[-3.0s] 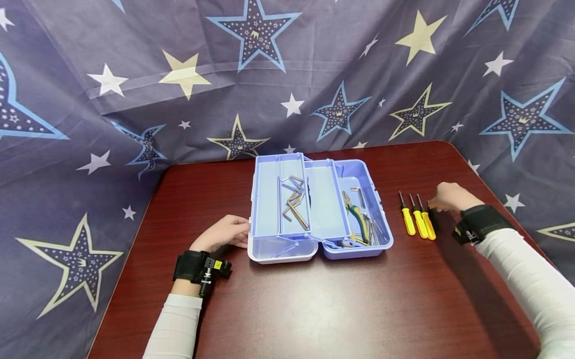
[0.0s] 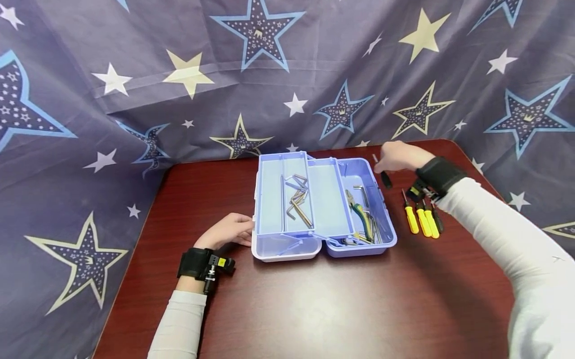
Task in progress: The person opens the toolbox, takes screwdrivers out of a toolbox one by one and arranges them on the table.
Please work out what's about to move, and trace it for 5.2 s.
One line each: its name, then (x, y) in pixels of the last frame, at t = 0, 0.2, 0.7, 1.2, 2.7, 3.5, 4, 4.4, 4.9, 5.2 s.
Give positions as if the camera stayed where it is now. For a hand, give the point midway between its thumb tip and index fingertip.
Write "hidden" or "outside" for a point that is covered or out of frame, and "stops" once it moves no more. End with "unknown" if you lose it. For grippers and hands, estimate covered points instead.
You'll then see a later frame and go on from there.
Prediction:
lavender toolbox with white lid and pink handle: (323, 207) (323, 207) (323, 207) (323, 207) (323, 207) (320, 205) (319, 202) (322, 195) (328, 190) (331, 188)
small black-handled screwdriver: (384, 175) (416, 179) (452, 203) (446, 220) (454, 219) stops
left hand: (247, 227) (248, 227) (247, 227) (247, 227) (246, 227) (243, 217) (246, 197) (254, 176) (279, 153) (296, 159)
right hand: (372, 170) (400, 173) (436, 200) (434, 217) (409, 209) (403, 206) (401, 208) (388, 211) (369, 216) (368, 216)

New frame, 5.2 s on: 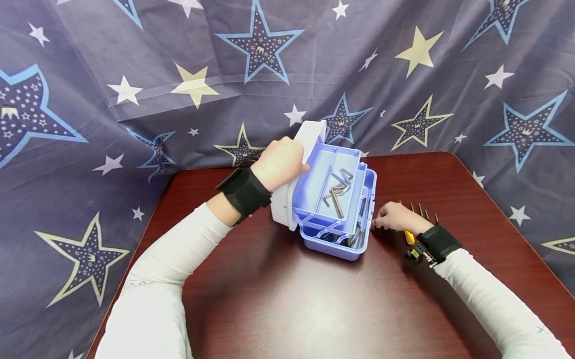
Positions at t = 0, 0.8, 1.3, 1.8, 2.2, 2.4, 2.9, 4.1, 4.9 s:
lavender toolbox with white lid and pink handle: (327, 195) (339, 200) (341, 201) (339, 206) stops
left hand: (291, 165) (345, 209) (361, 220) (342, 189) (307, 174) (302, 191) (303, 195) stops
right hand: (364, 224) (371, 227) (372, 228) (366, 228) (359, 221) (354, 219) (367, 222) (362, 208) (360, 206)

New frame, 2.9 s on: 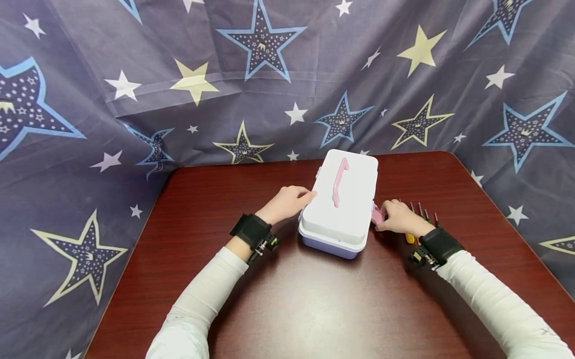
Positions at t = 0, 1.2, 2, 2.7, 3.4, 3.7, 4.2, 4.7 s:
lavender toolbox with white lid and pink handle: (339, 204) (339, 204) (339, 203) (343, 204) (358, 197) (373, 182) (391, 168) (401, 161)
left hand: (304, 194) (304, 194) (304, 194) (307, 219) (325, 210) (337, 189) (353, 172) (357, 162)
right hand: (367, 221) (363, 207) (361, 205) (365, 162) (379, 160) (398, 155) (421, 152) (434, 152)

